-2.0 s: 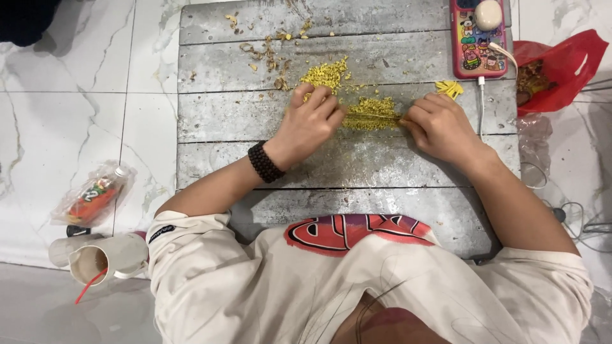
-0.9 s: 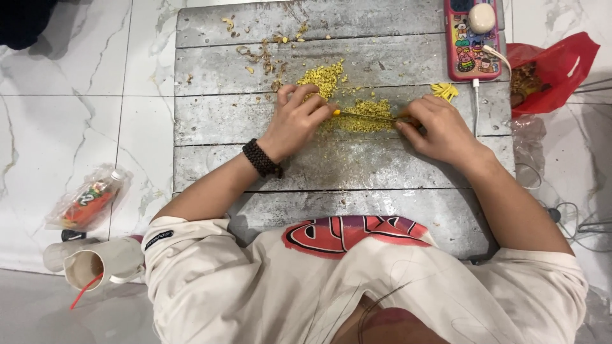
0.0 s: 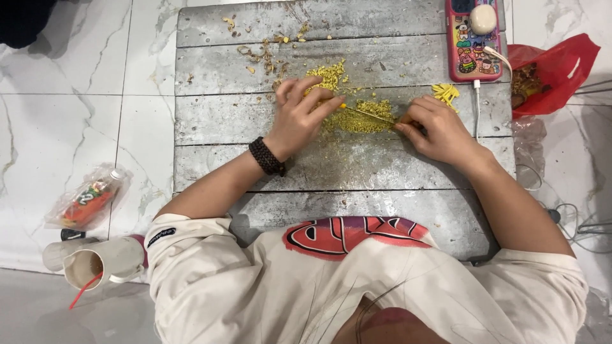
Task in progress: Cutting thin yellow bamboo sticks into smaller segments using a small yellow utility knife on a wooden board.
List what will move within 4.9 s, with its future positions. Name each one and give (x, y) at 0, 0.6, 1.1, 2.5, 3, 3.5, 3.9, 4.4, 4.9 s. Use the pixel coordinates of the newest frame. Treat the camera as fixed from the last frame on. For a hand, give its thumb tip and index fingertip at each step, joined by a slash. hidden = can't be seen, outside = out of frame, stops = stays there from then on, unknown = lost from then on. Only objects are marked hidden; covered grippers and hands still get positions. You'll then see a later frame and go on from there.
left hand: (331, 103)/(339, 102) (329, 99)/(340, 98) (334, 100)/(342, 97) (338, 92)/(348, 94) (336, 96)/(344, 97) (339, 100)/(346, 101) (343, 100)/(348, 101) (344, 102)/(342, 104) (340, 105)/(340, 106)

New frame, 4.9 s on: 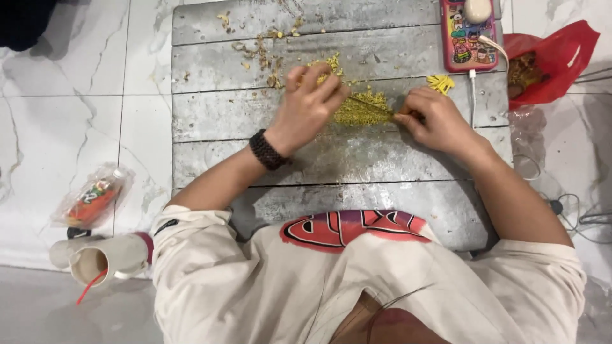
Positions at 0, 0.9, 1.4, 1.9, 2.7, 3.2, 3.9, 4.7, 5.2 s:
small yellow-handled knife: (352, 97) (350, 98) (353, 91) (359, 79) (345, 104) (345, 108) (354, 112) (339, 110) (340, 103)
left hand: (335, 93)/(336, 95) (335, 97)/(342, 88) (345, 93)/(349, 78) (343, 80)/(354, 66) (333, 100)/(336, 97) (330, 109)/(337, 107) (340, 122)/(339, 123) (325, 103)/(325, 108) (328, 104)/(324, 108)
right hand: (399, 118)/(408, 117) (397, 116)/(409, 117) (398, 113)/(407, 115) (403, 105)/(410, 106) (398, 112)/(405, 110) (396, 109)/(404, 108) (407, 108)/(418, 106) (389, 113)/(400, 112) (386, 113)/(397, 113)

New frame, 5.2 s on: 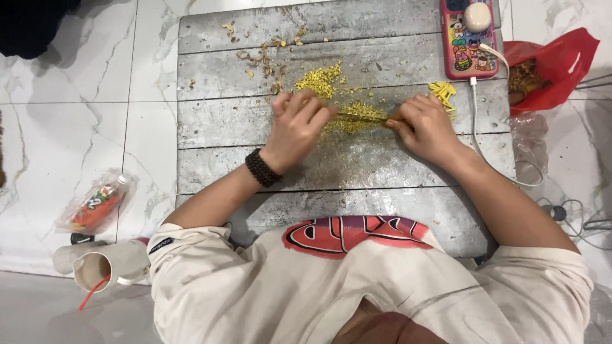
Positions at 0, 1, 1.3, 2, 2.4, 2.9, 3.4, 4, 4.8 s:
left hand: (330, 114)/(326, 119) (312, 115)/(315, 108) (312, 118)/(318, 115) (307, 112)/(320, 107) (308, 110)/(318, 106) (310, 110)/(319, 105) (307, 112)/(320, 108) stops

